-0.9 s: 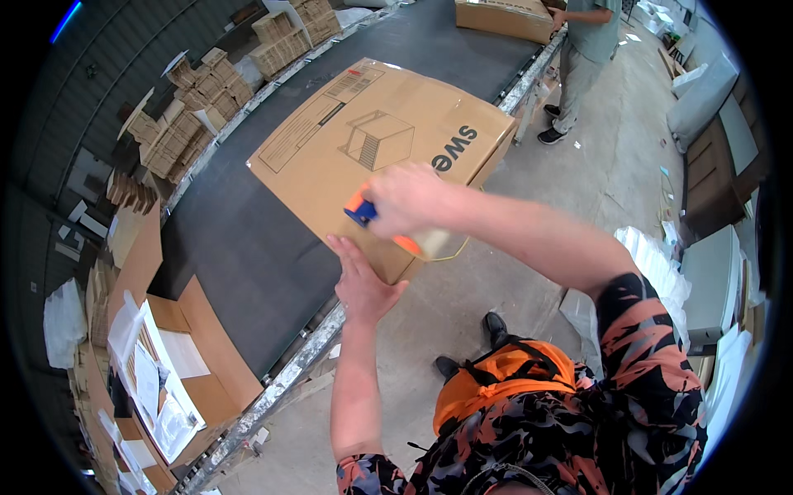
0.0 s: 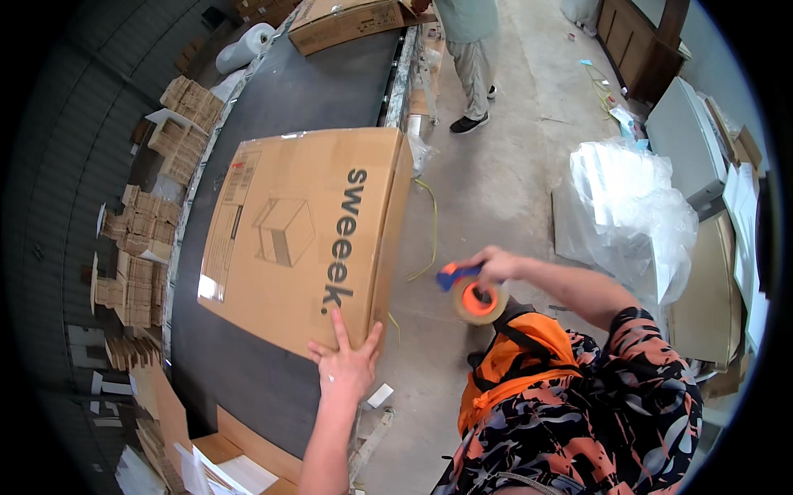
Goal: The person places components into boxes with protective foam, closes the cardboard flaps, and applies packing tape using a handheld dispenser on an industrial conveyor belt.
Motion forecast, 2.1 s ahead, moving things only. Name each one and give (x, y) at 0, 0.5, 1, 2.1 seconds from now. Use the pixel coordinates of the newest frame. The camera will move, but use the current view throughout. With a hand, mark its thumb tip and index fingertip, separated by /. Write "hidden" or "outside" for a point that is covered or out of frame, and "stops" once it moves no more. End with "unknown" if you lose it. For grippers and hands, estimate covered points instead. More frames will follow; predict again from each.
sweeek printed cardboard box: (304, 235) (310, 205) (320, 176) (321, 205)
blue and orange tape dispenser: (473, 293) (421, 115) (469, 234) (381, 400)
left hand: (372, 358)/(373, 324) (403, 180)/(356, 155) (396, 172)/(357, 146) (375, 290)/(375, 273)
right hand: (483, 289)/(457, 271) (427, 106)/(408, 113) (476, 225)/(443, 217) (390, 402)/(378, 367)

